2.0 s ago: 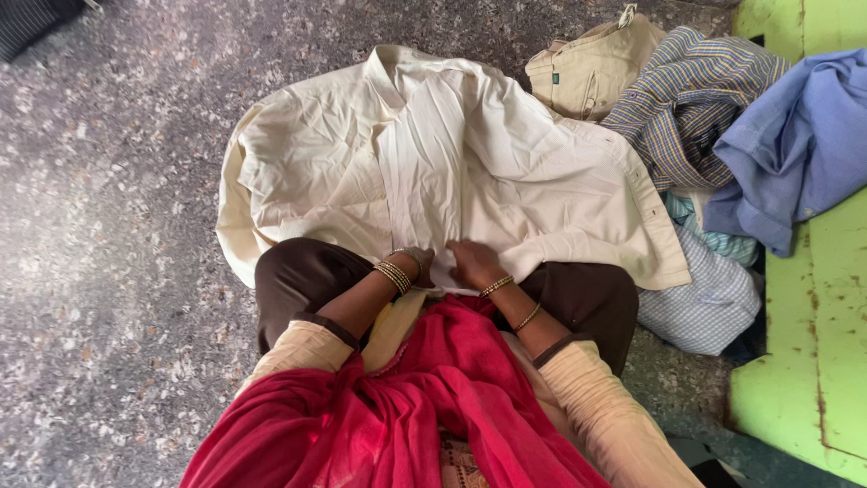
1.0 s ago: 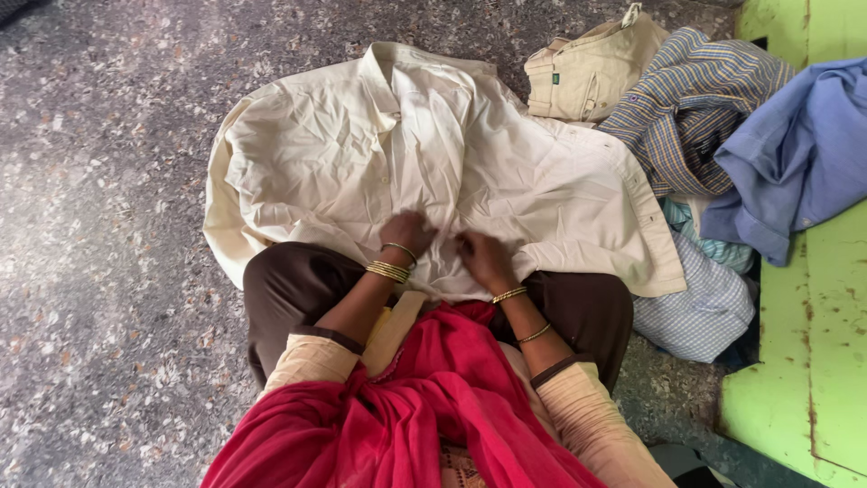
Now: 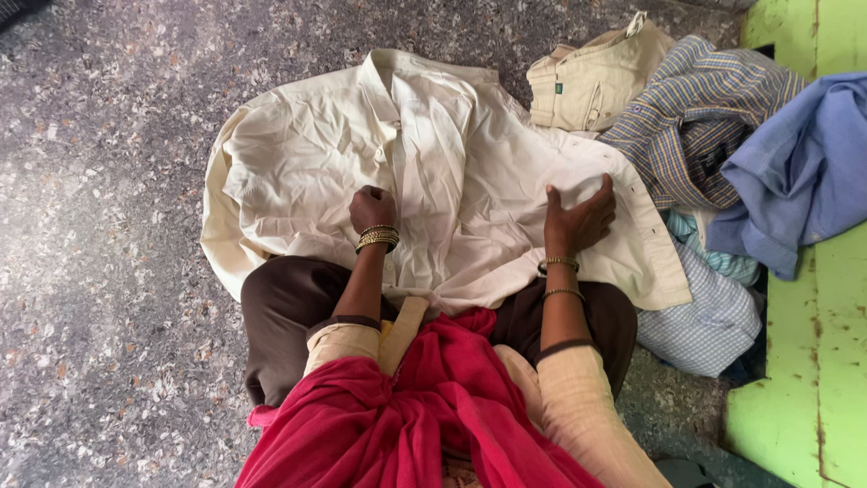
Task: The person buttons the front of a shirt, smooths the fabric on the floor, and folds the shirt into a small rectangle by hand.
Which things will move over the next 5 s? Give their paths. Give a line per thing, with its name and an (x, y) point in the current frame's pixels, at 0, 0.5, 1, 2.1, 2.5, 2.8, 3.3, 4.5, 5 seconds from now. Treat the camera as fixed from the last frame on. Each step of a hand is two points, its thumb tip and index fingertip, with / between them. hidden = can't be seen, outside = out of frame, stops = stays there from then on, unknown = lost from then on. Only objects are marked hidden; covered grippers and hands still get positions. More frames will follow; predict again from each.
cream button-up shirt: (428, 190) (431, 188) (420, 194) (426, 202) (419, 194) (382, 204) (390, 217) (418, 232) (413, 208)
left hand: (382, 195)/(381, 196) (383, 191)/(380, 195) (403, 211)/(404, 218) (420, 138)/(414, 142) (389, 98)/(386, 104) (415, 187)/(413, 174) (422, 224)/(421, 223) (416, 161)/(397, 152) (398, 109)/(380, 105)
right hand: (551, 190)/(608, 179) (575, 174)/(582, 191) (520, 223)/(519, 232) (499, 157)/(505, 162) (499, 136)/(504, 133) (455, 174)/(452, 164) (461, 213)/(462, 216) (442, 238)/(451, 236) (477, 181)/(483, 187)

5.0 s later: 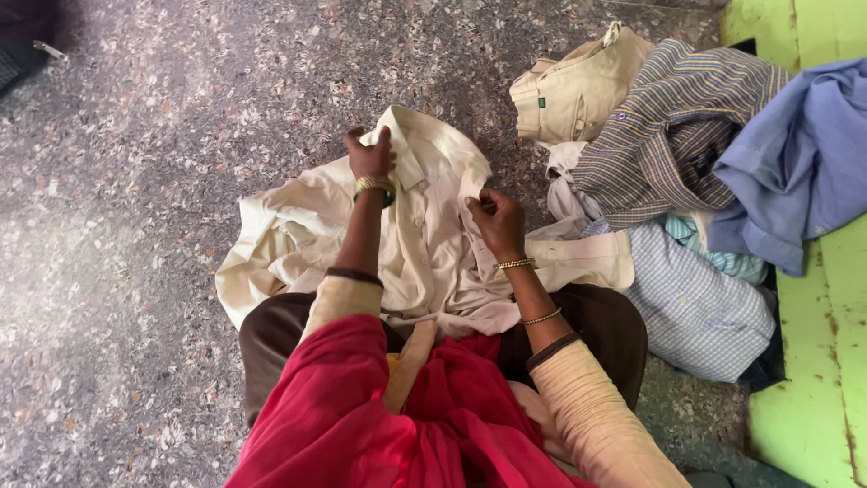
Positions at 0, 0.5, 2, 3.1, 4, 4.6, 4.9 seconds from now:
cream button-up shirt: (406, 233) (372, 241) (378, 228) (377, 224) (381, 224) (378, 227) (372, 226)
left hand: (383, 135)/(365, 133) (421, 218)/(413, 223) (422, 186)/(419, 186) (436, 185)/(437, 182) (451, 180)/(444, 179) stops
right hand: (467, 203)/(474, 208) (448, 236)/(457, 235) (455, 185)/(458, 189) (473, 171)/(478, 172) (460, 179)/(466, 176) (455, 183)/(460, 182) (451, 184)/(452, 182)

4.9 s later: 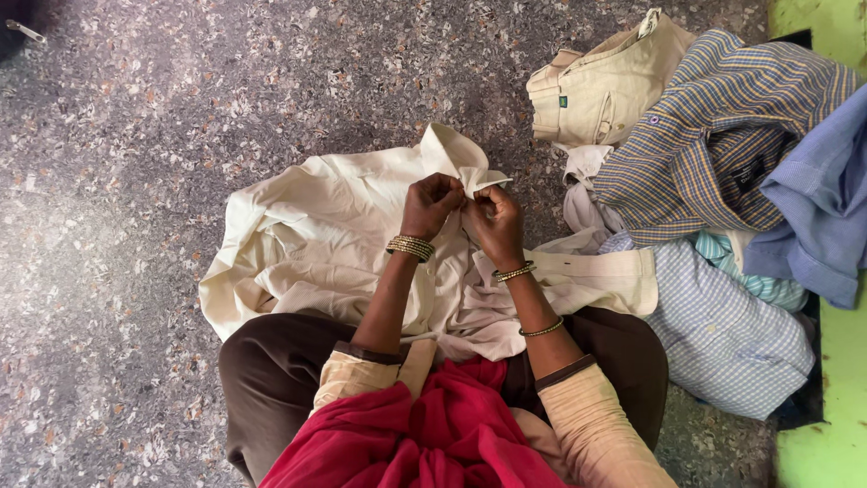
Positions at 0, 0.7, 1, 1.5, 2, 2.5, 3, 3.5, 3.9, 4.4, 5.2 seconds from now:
cream button-up shirt: (379, 244) (376, 243) (382, 244) (391, 245) (392, 244) (389, 244) (383, 236) (382, 240) (427, 252) (429, 250) (404, 253)
left hand: (459, 191)/(459, 190) (459, 197)/(462, 192) (468, 201)/(464, 198) (462, 192)/(446, 164) (463, 202)/(438, 183) (447, 187)/(417, 163) (460, 217)/(433, 200) (456, 181)/(427, 174) (438, 203)/(430, 197) (446, 215)/(417, 186) (438, 328)/(431, 312)
right hand: (467, 201)/(468, 198) (477, 199)/(472, 199) (473, 203)/(474, 199) (475, 200)/(473, 195) (474, 204)/(474, 199) (497, 193)/(497, 184) (491, 198)/(530, 178) (453, 240)/(454, 239) (490, 229)/(489, 221) (481, 211)/(485, 184) (482, 294)/(481, 280)

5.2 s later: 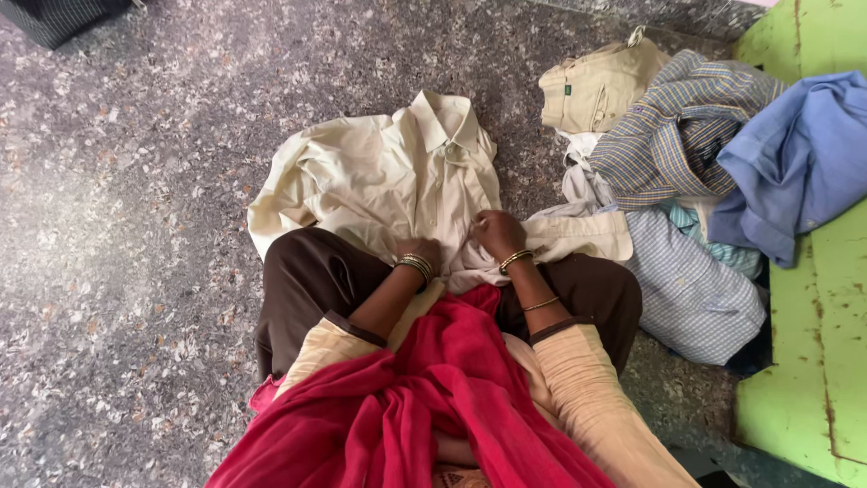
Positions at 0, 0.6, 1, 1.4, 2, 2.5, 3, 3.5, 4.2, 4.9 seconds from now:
cream button-up shirt: (413, 197) (394, 190) (386, 189) (386, 188) (385, 186) (384, 186) (386, 184) (388, 189) stops
left hand: (434, 268)/(429, 255) (429, 187)/(431, 181) (432, 181)/(429, 181) (435, 180)/(432, 184) (438, 179)/(437, 183) (436, 180)/(437, 182) (444, 178)/(438, 183) (442, 180)/(435, 164) (429, 214)/(434, 210) (445, 198)/(448, 197)
right hand: (474, 236)/(474, 225) (462, 182)/(466, 176) (461, 183)/(460, 181) (461, 181)/(461, 175) (443, 178)/(444, 179) (446, 175)/(448, 174) (444, 181)/(446, 178) (454, 177)/(453, 181) (465, 215)/(473, 209) (464, 201)/(471, 198)

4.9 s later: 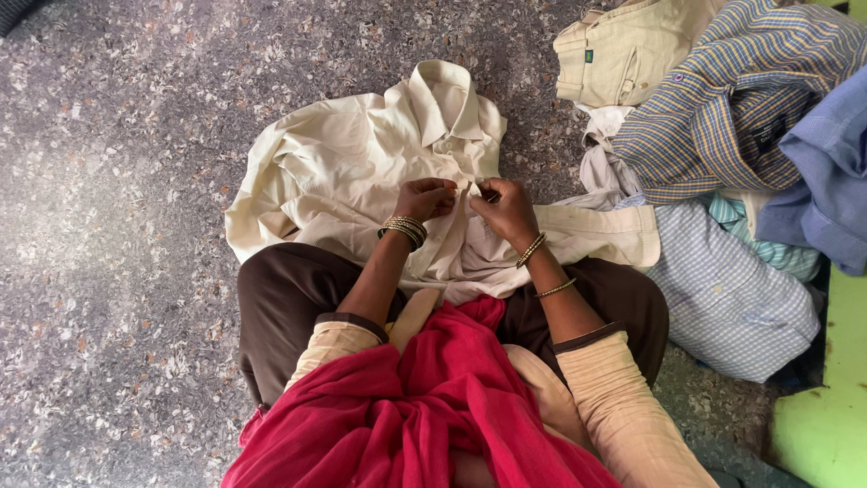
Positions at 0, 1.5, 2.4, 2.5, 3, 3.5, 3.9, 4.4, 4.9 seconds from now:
cream button-up shirt: (390, 186) (390, 185) (382, 185) (422, 188) (409, 187) (419, 143) (423, 140) (417, 153) (401, 160)
left hand: (449, 189)/(452, 187) (457, 192)/(454, 182) (441, 176)/(428, 169) (417, 161)/(395, 146) (391, 170)/(353, 113) (331, 55)/(285, 61) (442, 164)/(431, 163) (436, 191)/(436, 188) (448, 167)/(447, 164)
right hand: (470, 199)/(478, 193) (463, 200)/(463, 196) (474, 187)/(472, 182) (487, 181)/(495, 166) (468, 165)/(488, 137) (494, 94)/(531, 54) (498, 164)/(506, 150) (461, 152)/(469, 132) (462, 164)/(466, 161)

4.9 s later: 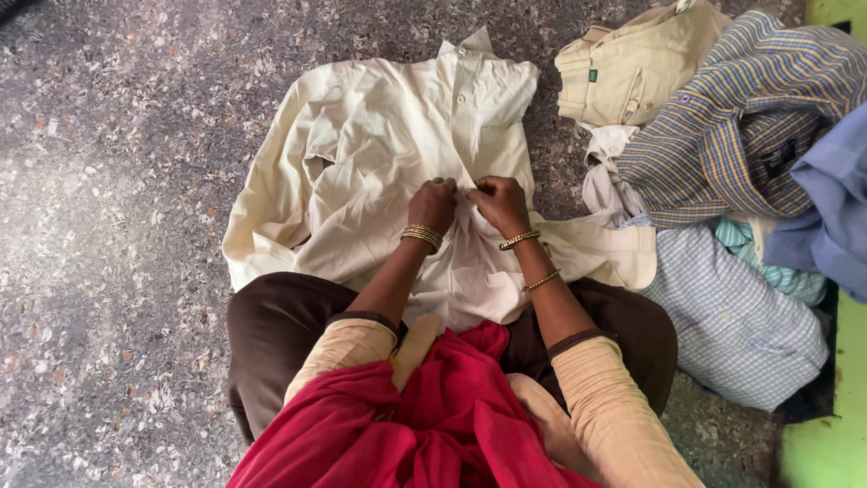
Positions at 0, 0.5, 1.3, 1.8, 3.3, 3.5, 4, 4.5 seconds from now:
left hand: (454, 194)/(453, 191) (460, 190)/(460, 187) (460, 186)/(462, 182) (464, 185)/(460, 179) (455, 193)/(442, 179) (459, 191)/(442, 175) (448, 195)/(447, 192) (460, 229)/(458, 229)
right hand: (469, 192)/(473, 189) (471, 191)/(478, 192) (474, 190)/(472, 188) (469, 192)/(470, 189) (470, 191)/(471, 185) (478, 191)/(474, 187) (493, 230)/(497, 221) (495, 237)/(500, 229)

